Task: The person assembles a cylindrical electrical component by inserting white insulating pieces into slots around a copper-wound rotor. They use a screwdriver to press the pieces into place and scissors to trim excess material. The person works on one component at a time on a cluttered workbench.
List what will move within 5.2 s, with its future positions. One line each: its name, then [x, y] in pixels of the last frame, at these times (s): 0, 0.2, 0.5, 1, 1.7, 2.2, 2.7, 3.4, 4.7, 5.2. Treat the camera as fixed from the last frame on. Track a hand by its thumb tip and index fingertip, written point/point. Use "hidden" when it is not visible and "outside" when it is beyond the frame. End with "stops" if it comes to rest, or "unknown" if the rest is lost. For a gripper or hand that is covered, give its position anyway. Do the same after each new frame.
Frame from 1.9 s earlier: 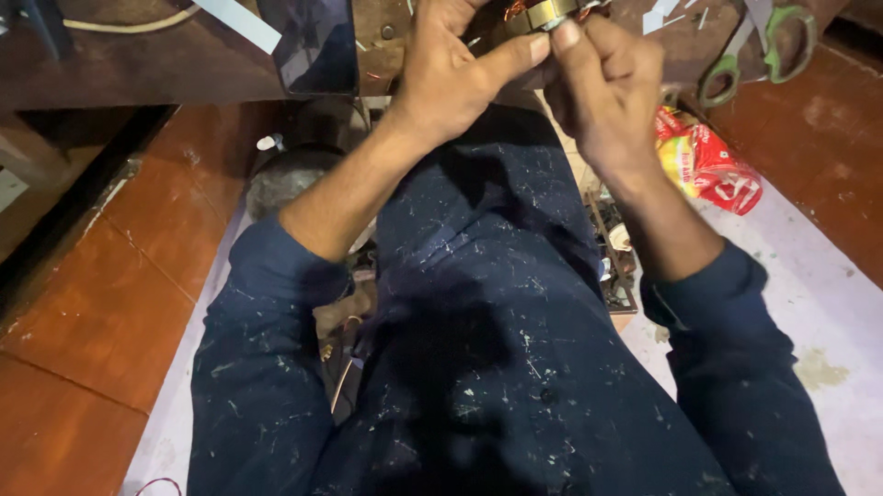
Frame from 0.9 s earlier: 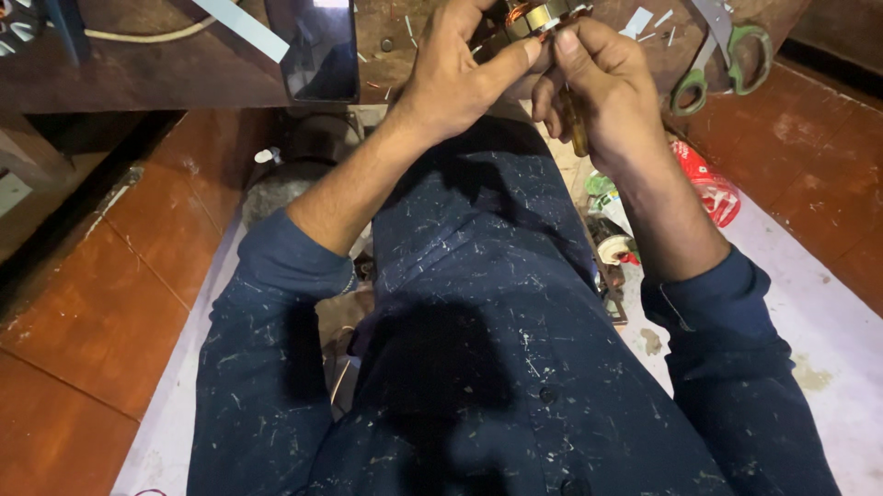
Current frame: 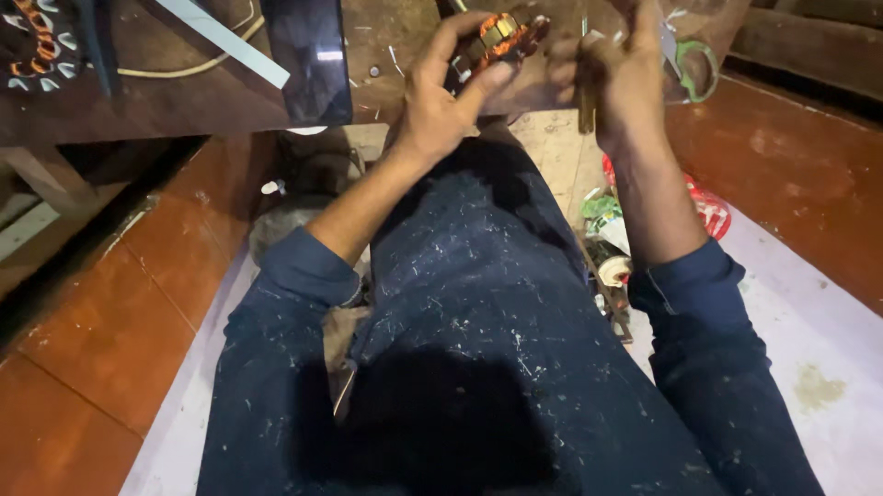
copper-wound rotor with metal shaft: [502, 41] [499, 57] [493, 64] [488, 60] [483, 55] [496, 67] [490, 67] [488, 69] [502, 111] [509, 98]
yellow-handled screwdriver: [585, 83] [627, 60] [599, 60] [546, 59] [556, 89] hidden hidden hidden hidden hidden
small white insulating piece: hidden hidden hidden hidden hidden hidden [557, 46] [513, 82] hidden hidden
left hand: [500, 70]/[486, 19] [492, 77]/[487, 28] [495, 82]/[494, 37] [492, 76]/[486, 37] [494, 71]/[492, 39] [493, 84]/[496, 44] [497, 85]/[495, 43] [501, 91]/[497, 49] [507, 139]/[510, 97] [502, 133]/[499, 82]
right hand: [596, 36]/[605, 2] [632, 45]/[619, 7] [595, 31]/[578, 33] [566, 45]/[574, 37] [532, 75]/[572, 49] [613, 28]/[617, 6] [564, 63]/[564, 39] [536, 83]/[528, 82] [524, 121]/[529, 82] [548, 88]/[547, 50]

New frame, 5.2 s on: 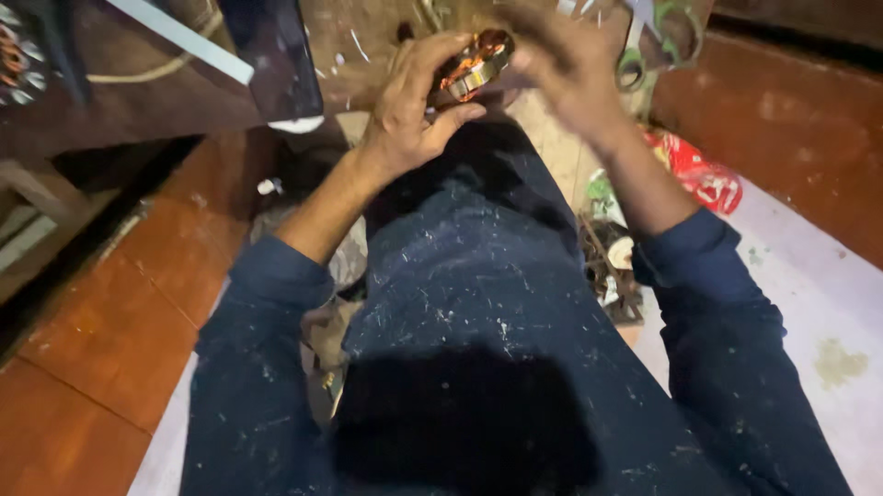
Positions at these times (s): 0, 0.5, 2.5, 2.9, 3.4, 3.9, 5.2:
copper-wound rotor with metal shaft: [473, 66] [457, 35] [453, 24] [469, 48] [496, 75] [492, 67] [462, 49]
yellow-handled screwdriver: hidden [488, 63] outside outside [581, 3] stops
small white insulating piece: hidden hidden hidden [526, 76] [514, 47] hidden hidden
left hand: [472, 105]/[460, 50] [462, 54]/[442, 11] [454, 42]/outside [482, 68]/[475, 25] [508, 62]/[504, 54] [500, 67]/[488, 30] [480, 56]/[464, 20]
right hand: [516, 51]/[510, 9] [516, 7]/outside outside [538, 73]/[538, 61] [522, 55]/[515, 43] [534, 73]/[523, 46] [496, 65]/[477, 60]

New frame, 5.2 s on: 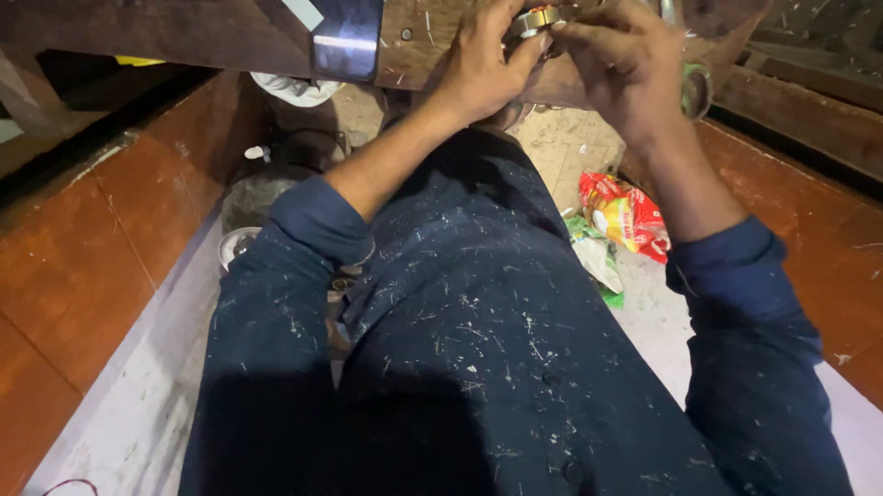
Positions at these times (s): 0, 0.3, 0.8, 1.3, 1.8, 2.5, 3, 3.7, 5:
copper-wound rotor with metal shaft: [535, 26] [535, 1] [515, 38] [545, 77] [551, 80] [571, 57] [568, 33] [562, 54] [568, 87]
yellow-handled screwdriver: outside outside outside outside outside outside [703, 25] hidden hidden
left hand: [543, 42]/[537, 4] [529, 28]/outside [510, 44]/[518, 8] [539, 103]/[549, 63] [556, 96]/[558, 54] [571, 68]/[593, 31] [571, 46]/outside [581, 57]/[589, 38] [551, 87]/[581, 47]
right hand: [572, 45]/[560, 33] [569, 55]/[560, 36] [545, 64]/[523, 32] [561, 99]/[577, 50] [567, 91]/[586, 47] [590, 76]/[607, 58] [613, 48]/[623, 39] [599, 55]/[607, 43] [674, 9]/outside

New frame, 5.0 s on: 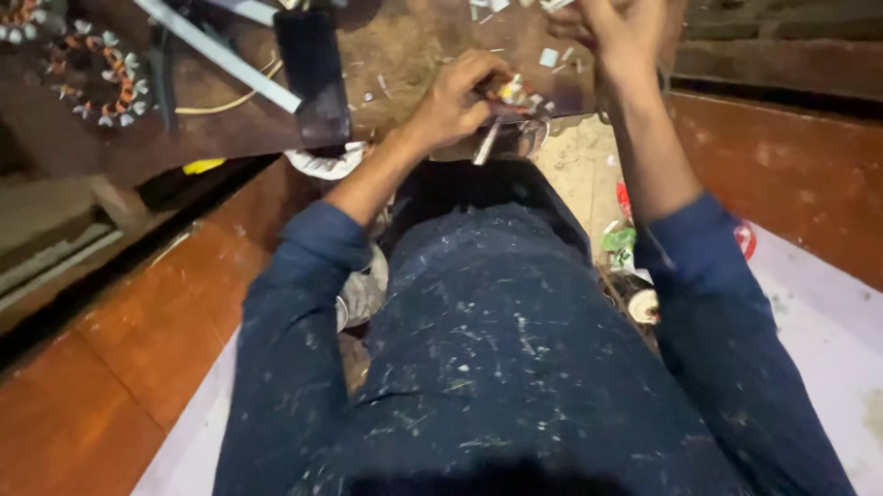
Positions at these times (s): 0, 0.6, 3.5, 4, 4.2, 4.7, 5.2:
copper-wound rotor with metal shaft: [510, 96] [496, 63] [480, 77] stops
small white insulating piece: hidden hidden [564, 58] [500, 81] [500, 75] [497, 75] hidden
left hand: [497, 101]/[510, 61] [505, 83]/[504, 50] [479, 90]/[486, 56] [489, 91]/[490, 57] [485, 88]/[485, 61] [488, 85]/[482, 69] [488, 91]/[482, 76]
right hand: [582, 10]/outside [536, 52]/[570, 34] [540, 40]/[542, 33] [511, 86]/[510, 78] [517, 82]/[512, 72] [517, 84]/[508, 74] [512, 85]/[503, 75]

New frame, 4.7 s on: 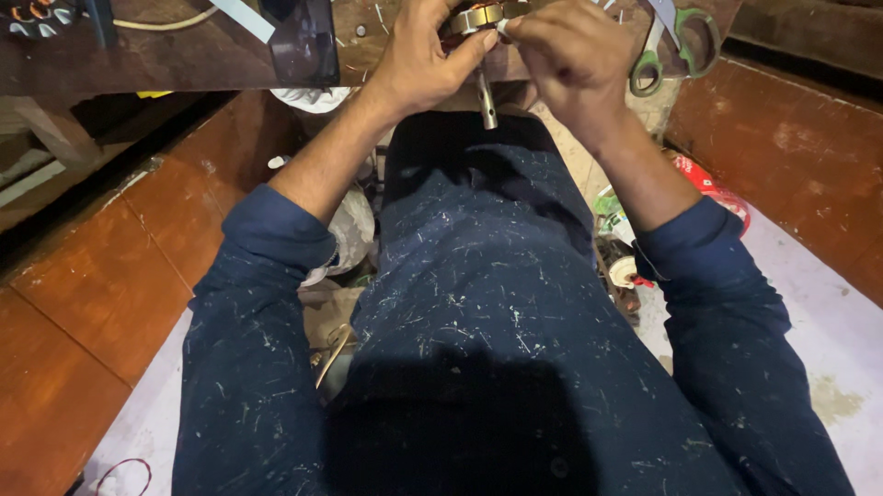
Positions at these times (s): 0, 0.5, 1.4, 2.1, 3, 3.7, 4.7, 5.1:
copper-wound rotor with metal shaft: [483, 19] [483, 21] [493, 46] [493, 35] [484, 25] [483, 21] [475, 11] [490, 14]
yellow-handled screwdriver: hidden hidden hidden hidden hidden [585, 48] outside outside
left hand: [490, 34]/[484, 13] [490, 41]/[483, 20] [507, 65]/[488, 25] [504, 53]/[495, 10] [486, 46]/outside [483, 43]/outside outside outside
right hand: [525, 40]/[515, 27] [520, 40]/[509, 27] [515, 59]/[528, 19] [522, 53]/[530, 18] unknown

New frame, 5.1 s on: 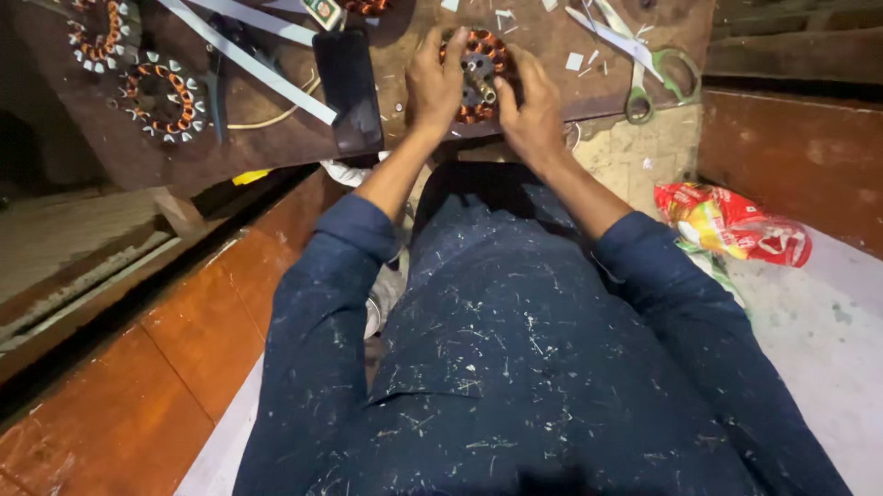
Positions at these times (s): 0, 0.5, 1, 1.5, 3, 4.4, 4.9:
copper-wound rotor with metal shaft: [475, 76] [457, 74] [440, 83] [442, 100] outside stops
yellow-handled screwdriver: [548, 10] [562, 6] [579, 0] [579, 0] [579, 0] [579, 0] hidden
left hand: [462, 25]/[455, 24] [437, 91]/[425, 60] [479, 114]/[446, 61] [468, 91]/[466, 86] [389, 136]/[376, 124] [588, 63]/[603, 2] [533, 67]/[548, 46]
right hand: [501, 75]/[511, 41] [453, 129]/[511, 27] [496, 79]/[487, 54] [488, 94]/[477, 51] [535, 92]/[525, 86] [615, 30]/[615, 0] [524, 101]/[536, 96]

